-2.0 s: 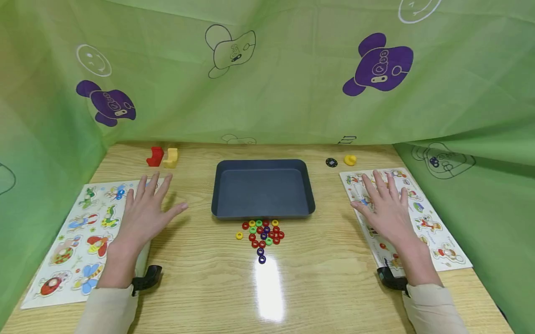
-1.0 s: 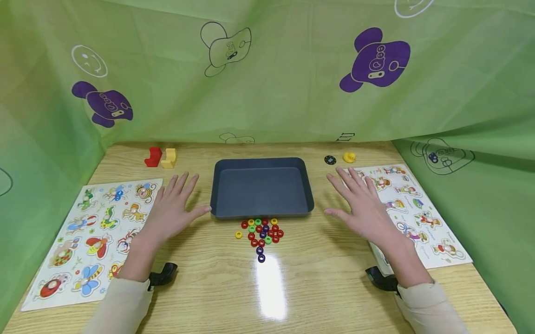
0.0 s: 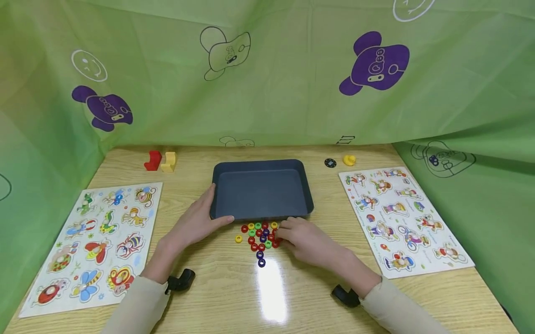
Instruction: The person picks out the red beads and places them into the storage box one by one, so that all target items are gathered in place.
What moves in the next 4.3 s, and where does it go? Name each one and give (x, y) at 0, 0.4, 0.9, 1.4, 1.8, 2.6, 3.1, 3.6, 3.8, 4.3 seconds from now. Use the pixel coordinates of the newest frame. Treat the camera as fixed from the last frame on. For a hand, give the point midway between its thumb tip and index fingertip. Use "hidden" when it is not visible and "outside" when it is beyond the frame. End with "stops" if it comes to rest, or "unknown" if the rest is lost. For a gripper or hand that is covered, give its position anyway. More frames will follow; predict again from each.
red ring bead: (280, 236) (280, 236) (293, 185) (284, 173) stops
red ring bead: (276, 244) (276, 244) (276, 244) (276, 244) (276, 244) (276, 244) (274, 243) (274, 243) (274, 242) (274, 214)
right hand: (283, 244) (286, 240) (297, 193) (290, 178) (288, 176) (283, 196) (276, 243) (276, 250) (276, 249) (277, 220)

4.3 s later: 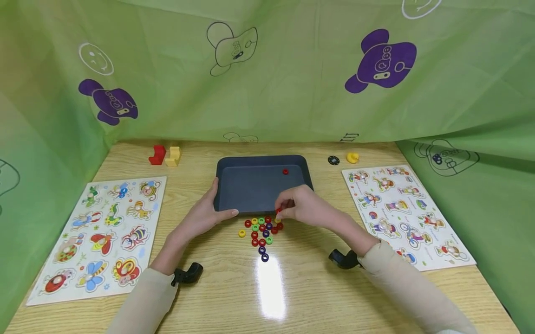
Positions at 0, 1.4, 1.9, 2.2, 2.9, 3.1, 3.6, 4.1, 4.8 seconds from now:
red ring bead: (278, 210) hidden (285, 177) stops
red ring bead: (279, 226) (279, 226) (279, 226) (279, 226) (281, 227) (282, 226) (281, 198) (281, 188) (276, 175)
right hand: (281, 216) (284, 182) (287, 210) (288, 228) (283, 232) (283, 232) (283, 203) (284, 191) (279, 176)

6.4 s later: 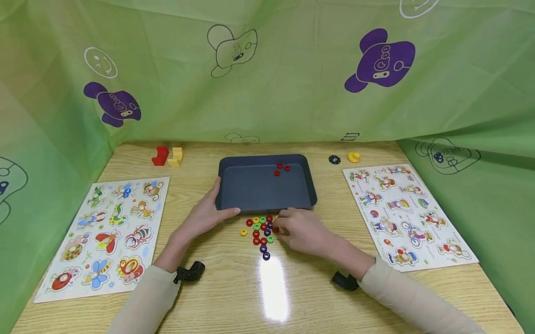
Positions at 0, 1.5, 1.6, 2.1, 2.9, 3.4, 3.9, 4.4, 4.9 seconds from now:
red ring bead: (276, 229) (266, 186) (266, 182) (266, 170) stops
red ring bead: (263, 226) (263, 226) (263, 226) (263, 226) (263, 226) (263, 226) (263, 226) (265, 216) (267, 205)
right hand: (282, 233) (270, 189) (270, 184) (270, 173) (269, 181) (270, 208) (266, 230) stops

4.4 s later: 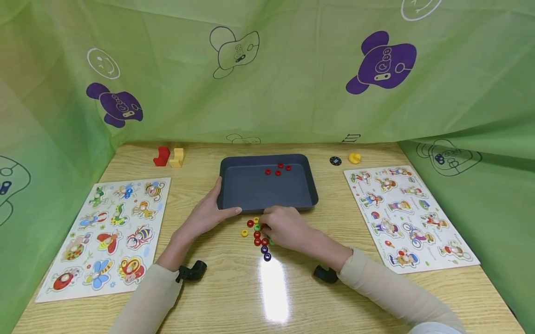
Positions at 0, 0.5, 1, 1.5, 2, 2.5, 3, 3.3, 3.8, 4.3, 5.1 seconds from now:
red ring bead: (267, 217) (269, 205) (271, 194) (279, 173) (282, 172) stops
right hand: (267, 231) (266, 229) (272, 200) (283, 176) (285, 171) (284, 177) (274, 210) (273, 225) stops

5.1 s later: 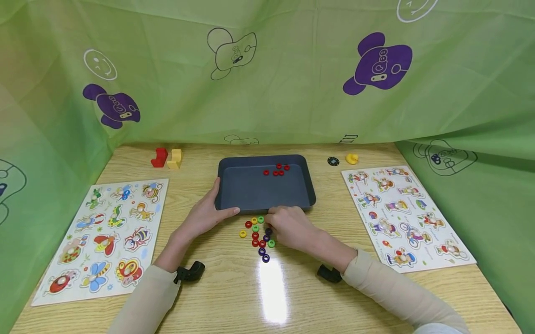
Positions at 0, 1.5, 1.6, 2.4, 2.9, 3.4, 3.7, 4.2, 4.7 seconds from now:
red ring bead: (248, 225) (248, 225) (248, 225) (248, 225) (248, 225) (248, 225) (248, 226) (251, 207) (255, 188)
right hand: (275, 227) (266, 170) (267, 169) (259, 197) (252, 226) (251, 229) (252, 231) (252, 231) (256, 194)

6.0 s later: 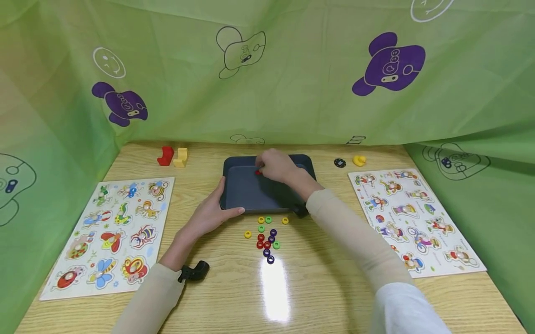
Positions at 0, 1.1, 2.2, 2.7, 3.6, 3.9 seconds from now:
red ring bead: (261, 238) (261, 237) (261, 218) (256, 181) (252, 173) (251, 170)
right hand: (263, 168) (264, 238) (264, 221) (259, 187) (255, 171) (256, 170)

